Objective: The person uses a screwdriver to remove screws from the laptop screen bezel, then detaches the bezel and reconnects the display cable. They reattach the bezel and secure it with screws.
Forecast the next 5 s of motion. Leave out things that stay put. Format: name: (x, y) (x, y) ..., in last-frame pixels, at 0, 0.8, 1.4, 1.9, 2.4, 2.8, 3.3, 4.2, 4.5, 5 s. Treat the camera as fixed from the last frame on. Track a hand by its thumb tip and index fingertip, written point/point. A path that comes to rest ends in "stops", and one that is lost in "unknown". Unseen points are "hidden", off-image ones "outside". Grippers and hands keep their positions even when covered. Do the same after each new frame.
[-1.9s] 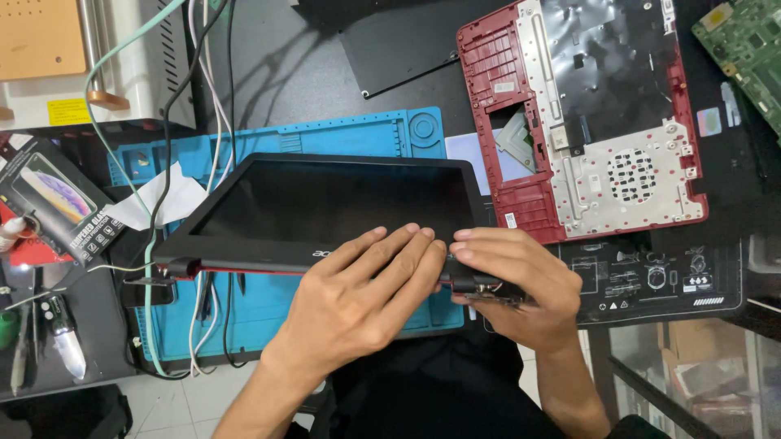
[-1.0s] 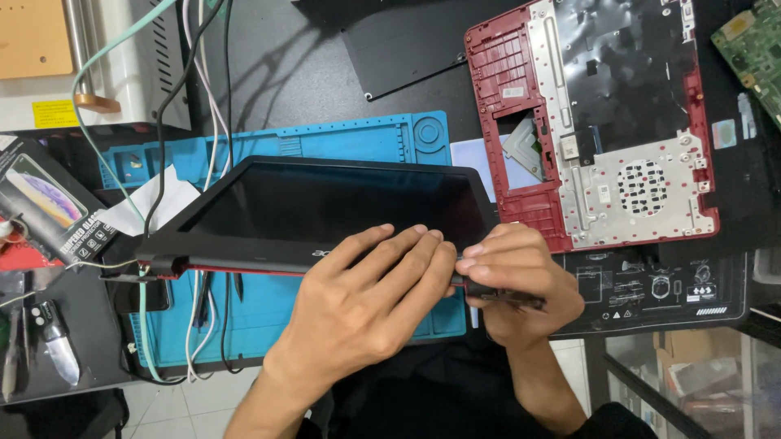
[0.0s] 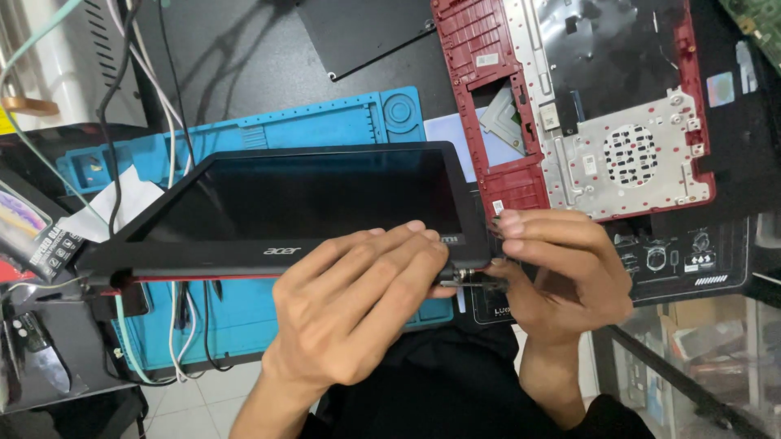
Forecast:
laptop screen panel in red lid: (305, 207) (321, 198) (329, 194) (334, 194) (331, 189) (330, 182) stops
black Acer screen bezel: (283, 252) (291, 262) (326, 272) (339, 271) (342, 265) (348, 259) (346, 255) (349, 255) (347, 257) (346, 261)
left hand: (450, 276)/(439, 238) (438, 276)/(435, 234) (433, 285)/(441, 257) (445, 278)/(443, 260) (443, 262)/(436, 243) (441, 277)/(450, 252) (435, 265)/(441, 234) (434, 267)/(446, 245) (428, 262)/(437, 239) (432, 266)/(431, 242)
right hand: (486, 252)/(520, 234) (478, 262)/(492, 261) (466, 280)/(474, 275) (473, 274)/(478, 266) (466, 271)/(460, 277) (471, 271)/(460, 261) (463, 266)/(455, 261) (457, 265)/(451, 257) (456, 268)/(454, 266) (458, 264)/(461, 256)

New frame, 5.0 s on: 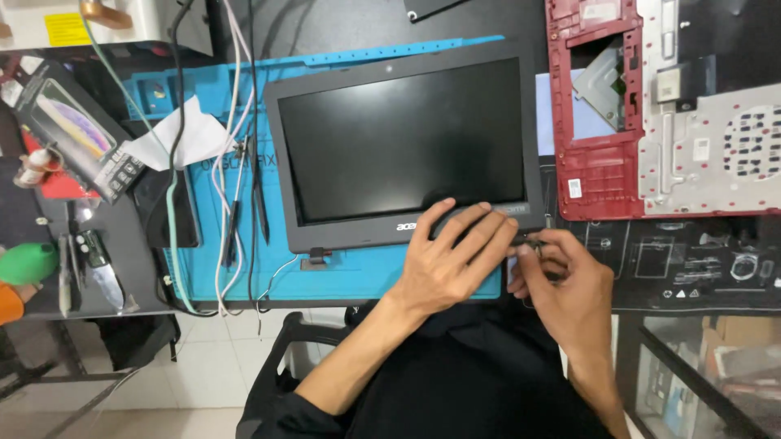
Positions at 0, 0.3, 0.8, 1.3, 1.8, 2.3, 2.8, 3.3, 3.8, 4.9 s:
black Acer screen bezel: (406, 228) (401, 227) (403, 226) (402, 225) (402, 225) (398, 223) (395, 223) stops
left hand: (504, 251)/(510, 226) (511, 238)/(501, 206) (501, 233)/(511, 202) (505, 230)/(512, 199) (507, 229)/(511, 199) (511, 227)/(507, 196) (512, 225)/(506, 194) stops
right hand: (524, 251)/(527, 243) (524, 249)/(539, 231) (525, 250)/(543, 228) (545, 238)/(554, 229) (543, 234)/(552, 222) (544, 229)/(548, 233) (544, 232)/(549, 227) (541, 232)/(543, 211) (544, 230)/(551, 206) (559, 226)/(560, 209)

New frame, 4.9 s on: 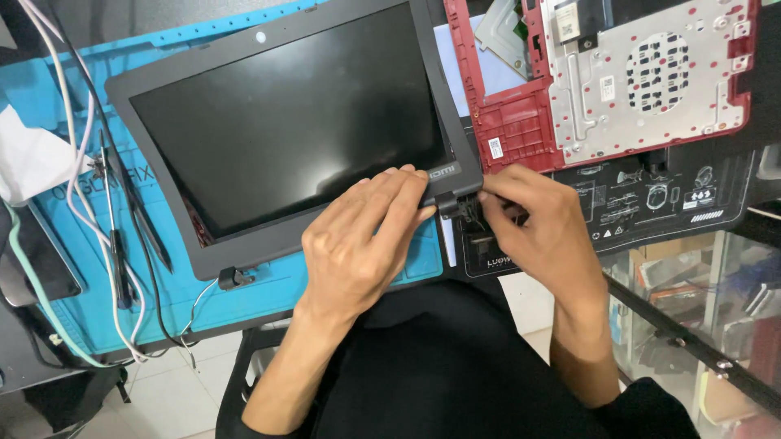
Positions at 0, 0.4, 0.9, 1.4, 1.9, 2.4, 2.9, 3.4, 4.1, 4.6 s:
black Acer screen bezel: (305, 223) (307, 222) (310, 222) (320, 223) stops
left hand: (432, 202)/(419, 172) (429, 208)/(420, 177) (428, 207)/(418, 183) (450, 241)/(433, 231) (480, 240)/(448, 230) (471, 251)/(469, 230) (456, 258)/(470, 239) (445, 255)/(462, 243) (473, 258)/(475, 249) (474, 252)/(489, 245)
right hand: (484, 192)/(482, 174) (484, 206)/(481, 182) (452, 232)/(479, 190) (488, 220)/(475, 185) (481, 197)/(479, 185) (478, 195)/(475, 180) (478, 195)/(475, 181) (478, 192)/(475, 181) (481, 194)/(473, 181) (472, 194)/(476, 182)

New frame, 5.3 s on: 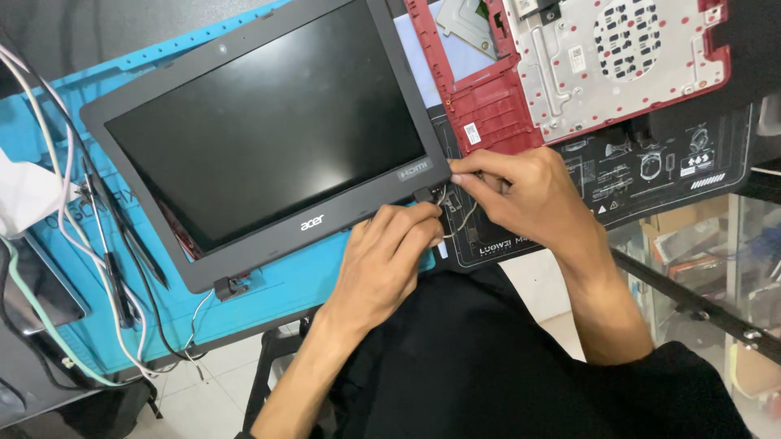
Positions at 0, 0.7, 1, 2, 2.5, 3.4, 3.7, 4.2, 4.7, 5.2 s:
black Acer screen bezel: (312, 223) (300, 220) (293, 220) (243, 226) (142, 74) (148, 99) (219, 84) (231, 77) stops
left hand: (418, 247)/(434, 230) (421, 240)/(429, 226) (419, 225)/(426, 213) (349, 172)/(335, 162) (168, 84)/(155, 73) (96, 117)/(101, 43) (284, 84)/(293, 42) (410, 221)/(407, 192) (397, 237)/(404, 193) (412, 228)/(418, 179)
right hand: (460, 177)/(456, 163) (455, 178)/(461, 171) (467, 184)/(449, 168) (460, 180)/(451, 173) (463, 180)/(452, 168) (466, 193)/(447, 180) (464, 192)/(448, 180) (461, 189)/(447, 176) (470, 189)/(436, 167) (476, 201)/(437, 172)

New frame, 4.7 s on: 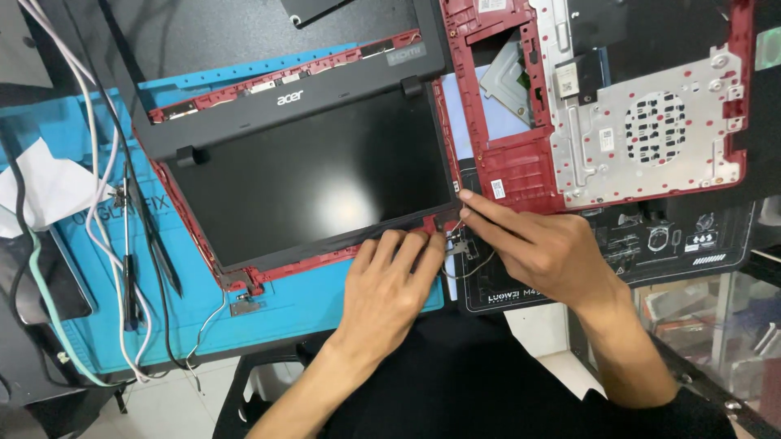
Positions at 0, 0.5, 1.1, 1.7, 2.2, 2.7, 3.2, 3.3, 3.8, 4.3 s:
left hand: (422, 272)/(437, 231) (439, 266)/(454, 223) (440, 240)/(462, 207) (428, 216)/(462, 213) (424, 207)/(459, 212) (430, 201)/(459, 212) (445, 241)/(450, 227) (445, 239)/(449, 227) (428, 240)/(454, 220) (444, 257)/(445, 235)
right hand: (498, 235)/(470, 211) (501, 247)/(470, 216) (476, 238)/(483, 228) (454, 231)/(472, 237) (468, 228)/(478, 218) (470, 233)/(471, 220) (474, 231)/(478, 216) (474, 232)/(475, 217) (485, 251)/(469, 231) (487, 265)/(461, 233)

